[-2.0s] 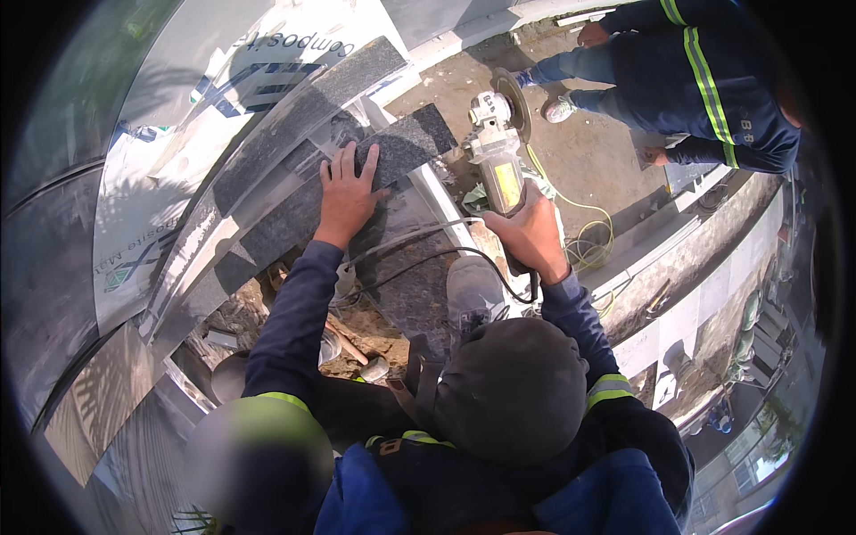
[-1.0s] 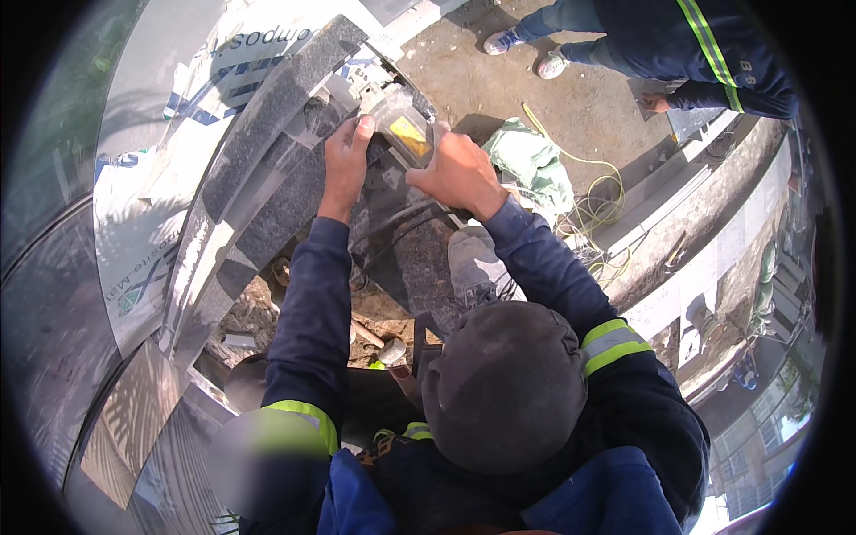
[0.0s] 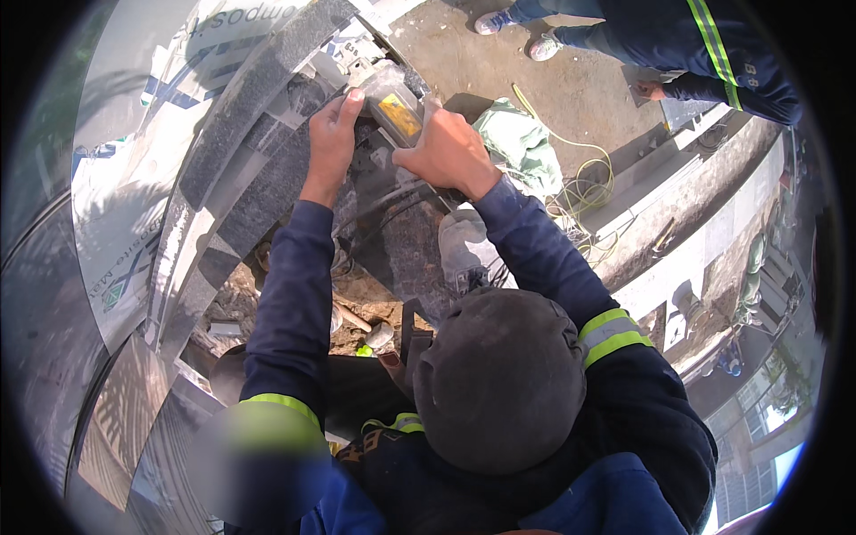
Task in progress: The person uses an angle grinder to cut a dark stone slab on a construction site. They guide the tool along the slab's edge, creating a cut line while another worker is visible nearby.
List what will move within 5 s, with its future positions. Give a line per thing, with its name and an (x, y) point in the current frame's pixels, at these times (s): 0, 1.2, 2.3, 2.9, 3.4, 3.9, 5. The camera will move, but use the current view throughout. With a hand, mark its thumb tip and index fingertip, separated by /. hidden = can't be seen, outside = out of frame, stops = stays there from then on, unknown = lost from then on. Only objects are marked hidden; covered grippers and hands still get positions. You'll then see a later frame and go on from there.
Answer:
grey angle grinder with yellow label: (391, 106) (394, 110) (388, 101) (391, 107) (404, 123) (394, 109) (393, 111)
left hand: (355, 92)/(366, 102) (360, 85)/(374, 103) (359, 83)/(372, 98) (364, 90)/(374, 106) (369, 103)/(373, 119) (363, 88)/(374, 114) (358, 94)/(374, 121)
right hand: (402, 154)/(432, 122) (403, 159)/(434, 129) (399, 151)/(429, 123) (403, 158)/(434, 127) (413, 174)/(444, 140) (405, 160)/(434, 131) (404, 163)/(431, 135)

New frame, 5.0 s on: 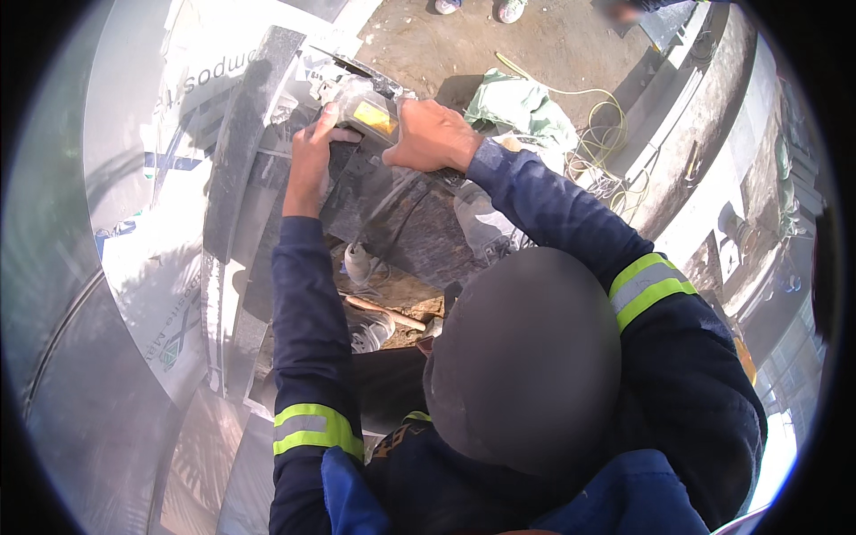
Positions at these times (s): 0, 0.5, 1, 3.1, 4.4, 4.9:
grey angle grinder with yellow label: (369, 112) (392, 128) (374, 116) (390, 135) (388, 133) (382, 126)
left hand: (331, 108)/(356, 128) (352, 123)/(362, 138) (337, 112)/(356, 126) (355, 130)/(359, 150) (353, 125)/(357, 145) (346, 121)/(353, 144)
right hand: (395, 157)/(414, 123) (416, 172)/(433, 132) (402, 162)/(420, 127) (418, 178)/(433, 139) (415, 176)/(434, 140) (408, 168)/(426, 132)

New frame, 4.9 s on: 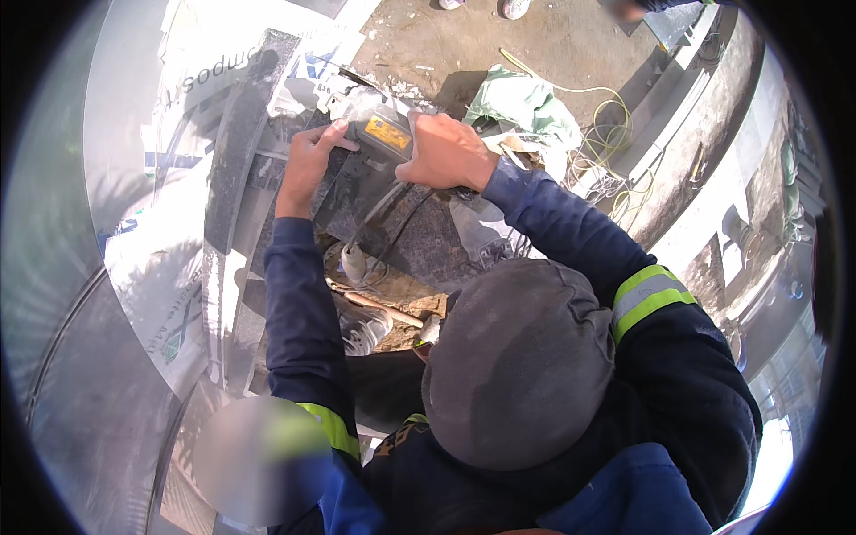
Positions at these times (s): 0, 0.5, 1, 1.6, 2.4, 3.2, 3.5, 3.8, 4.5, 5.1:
grey angle grinder with yellow label: (380, 127) (387, 136) (388, 135) (347, 129) (349, 132) (349, 130) (343, 125) (352, 133) (354, 134) (343, 124)
left hand: (343, 123)/(351, 144) (352, 132)/(350, 152) (350, 130)/(353, 140) (299, 125)/(325, 114) (302, 124)/(327, 117) (302, 117)/(327, 116) (298, 114)/(324, 117) (304, 119)/(331, 120) (305, 119)/(333, 123) (302, 113)/(328, 122)
right hand: (405, 170)/(423, 134) (414, 178)/(430, 147) (413, 179)/(430, 142) (377, 171)/(394, 132) (380, 181)/(396, 141) (373, 178)/(398, 142) (370, 168)/(388, 136) (375, 181)/(398, 141) (377, 181)/(398, 145) (364, 171)/(387, 139)

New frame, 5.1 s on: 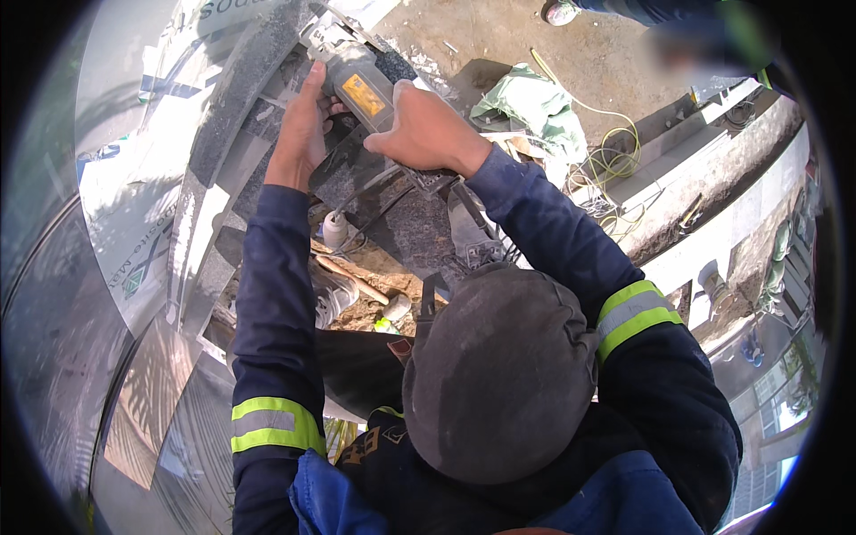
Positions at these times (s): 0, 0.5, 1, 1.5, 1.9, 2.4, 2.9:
grey angle grinder with yellow label: (361, 87) (363, 94) (368, 103) (366, 100) (364, 91) (369, 102) (374, 113)
left hand: (320, 65)/(344, 81) (321, 68)/(344, 84) (325, 75)/(349, 88) (322, 73)/(345, 82) (327, 67)/(348, 84) (329, 75)/(353, 86) (329, 85)/(353, 89)
right hand: (372, 142)/(403, 113) (375, 150)/(405, 120) (384, 162)/(412, 130) (379, 160)/(410, 127) (372, 149)/(404, 120) (378, 161)/(409, 127) (392, 171)/(418, 141)

